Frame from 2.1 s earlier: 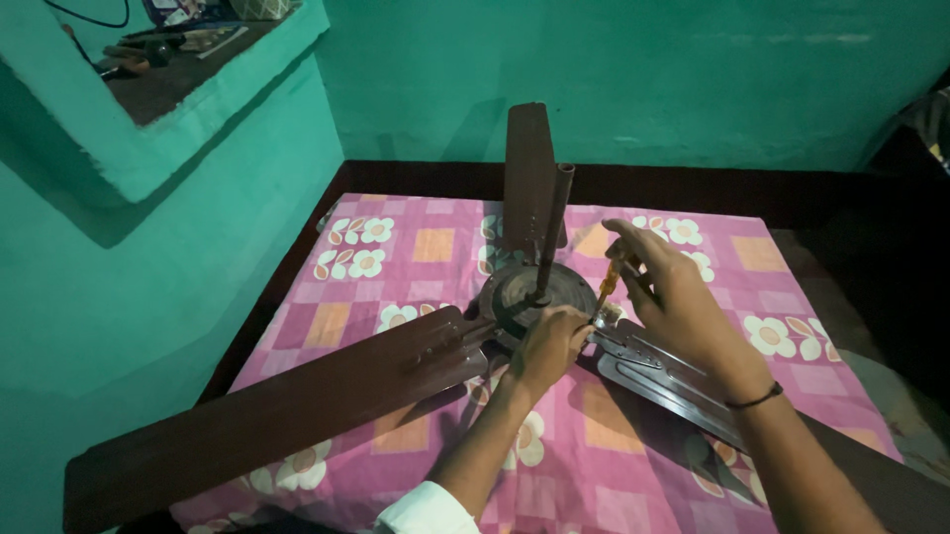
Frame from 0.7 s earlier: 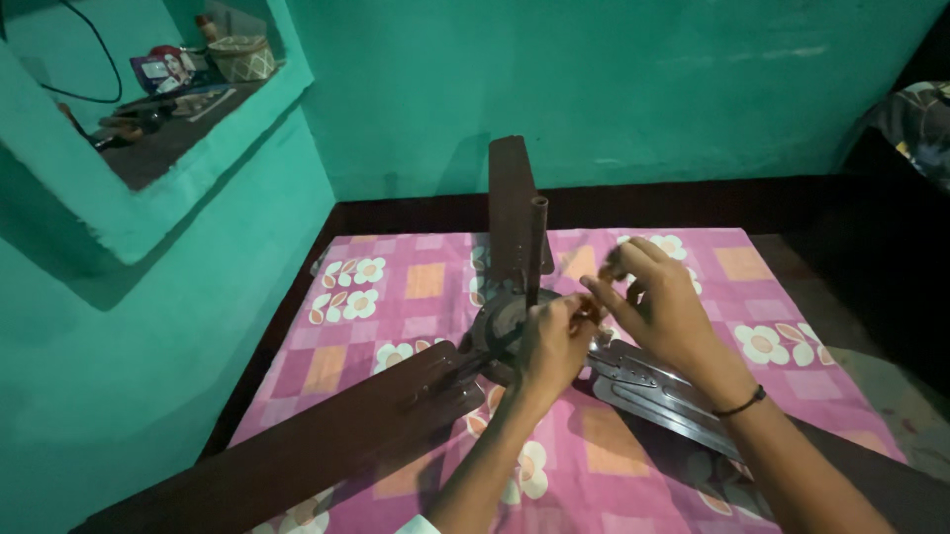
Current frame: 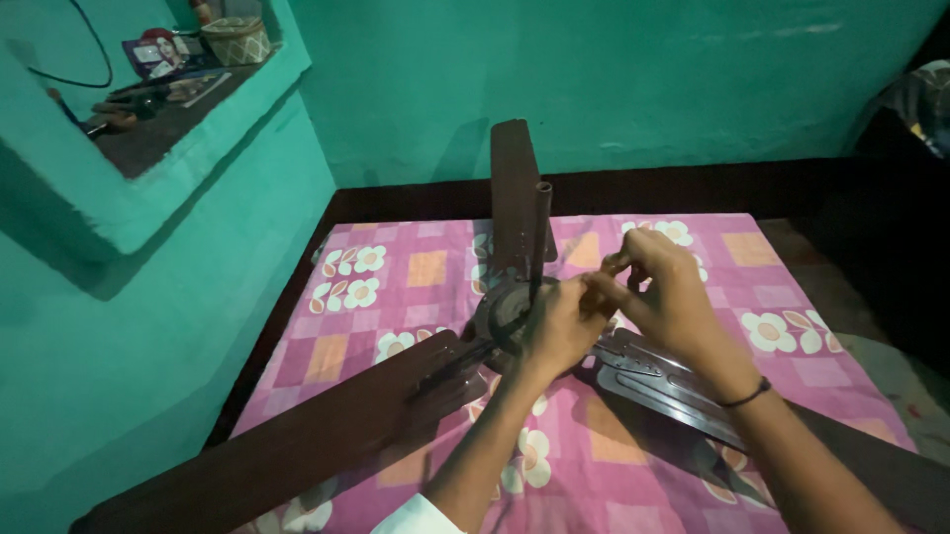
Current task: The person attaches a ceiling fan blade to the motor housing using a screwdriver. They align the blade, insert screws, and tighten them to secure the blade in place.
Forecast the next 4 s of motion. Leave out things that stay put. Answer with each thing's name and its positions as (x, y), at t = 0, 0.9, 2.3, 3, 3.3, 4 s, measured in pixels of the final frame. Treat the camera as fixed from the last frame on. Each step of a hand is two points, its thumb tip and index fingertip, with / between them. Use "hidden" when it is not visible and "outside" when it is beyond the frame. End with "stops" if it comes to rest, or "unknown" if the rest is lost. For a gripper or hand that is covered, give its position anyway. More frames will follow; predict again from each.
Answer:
screwdriver with amber handle: (613, 276) (611, 282) (605, 278) (601, 287) (597, 282) (599, 290)
left hand: (611, 303)/(611, 291) (602, 305)/(606, 299) (592, 308)/(606, 288) stops

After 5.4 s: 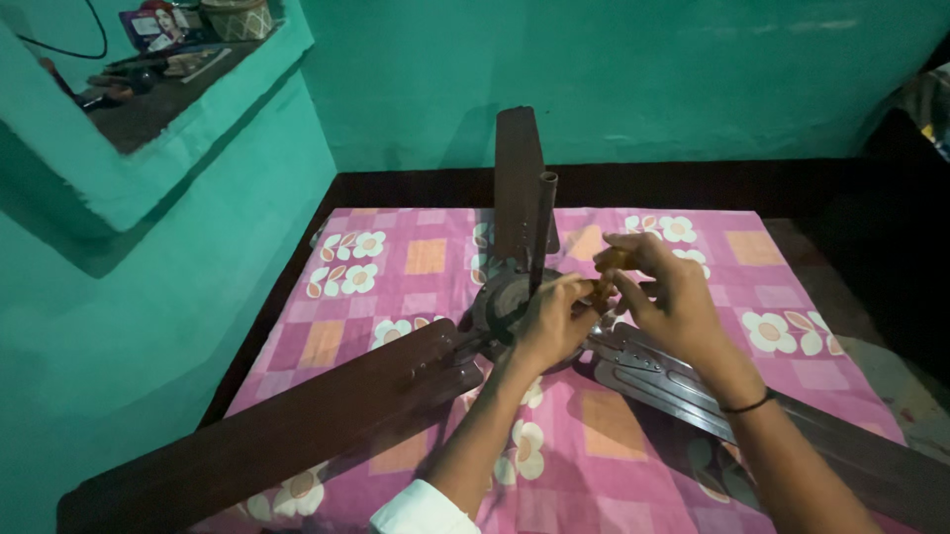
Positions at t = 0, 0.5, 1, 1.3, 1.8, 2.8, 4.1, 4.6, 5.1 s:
left hand: (605, 308)/(603, 296) (607, 306)/(612, 289) (591, 304)/(600, 286) (581, 304)/(594, 287) (579, 309)/(592, 292) (587, 307)/(595, 286) (592, 318)/(600, 304) stops
right hand: (612, 278)/(608, 237) (607, 265)/(632, 254) (606, 273)/(592, 227) (594, 274)/(584, 236) (592, 268)/(589, 234) (602, 272)/(597, 236) (637, 258)/(634, 220) (630, 259)/(628, 224) (609, 263)/(616, 249)

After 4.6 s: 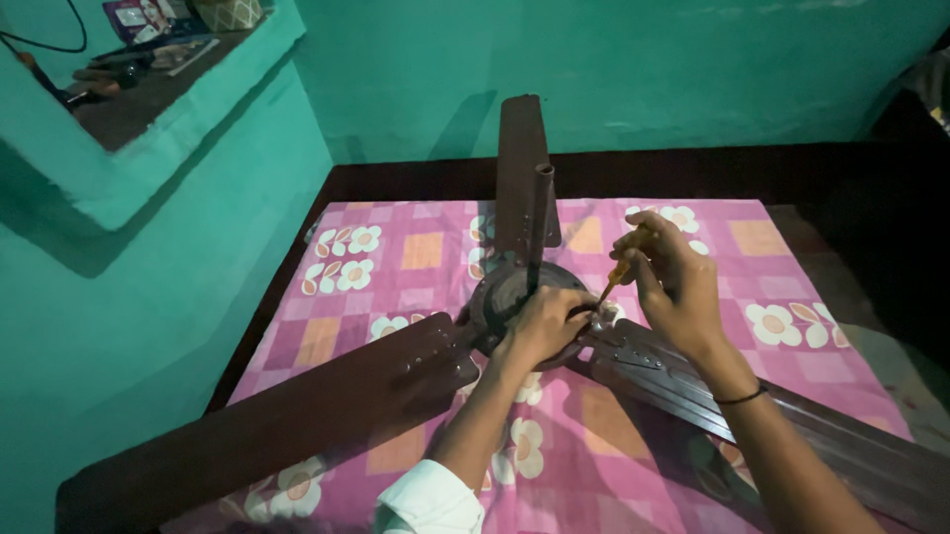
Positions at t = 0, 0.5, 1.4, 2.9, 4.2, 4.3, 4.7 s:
right hand: (631, 255)/(629, 218) (610, 259)/(617, 244) (619, 247)/(609, 216) (609, 242)/(629, 241) (611, 247)/(625, 236) (612, 247)/(632, 241) (610, 246)/(640, 243)

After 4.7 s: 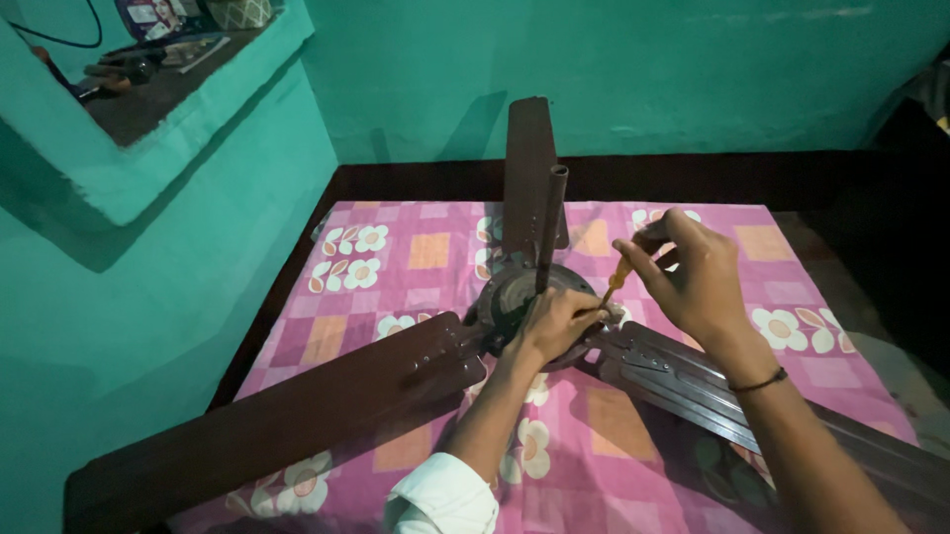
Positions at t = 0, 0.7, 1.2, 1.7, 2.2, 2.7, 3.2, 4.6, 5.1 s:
right hand: (620, 245)/(651, 242) (615, 252)/(647, 247) (611, 250)/(644, 244) (616, 253)/(647, 247) (609, 250)/(641, 246) (613, 249)/(649, 239) (612, 250)/(640, 233) (614, 253)/(632, 237) (624, 253)/(638, 245)

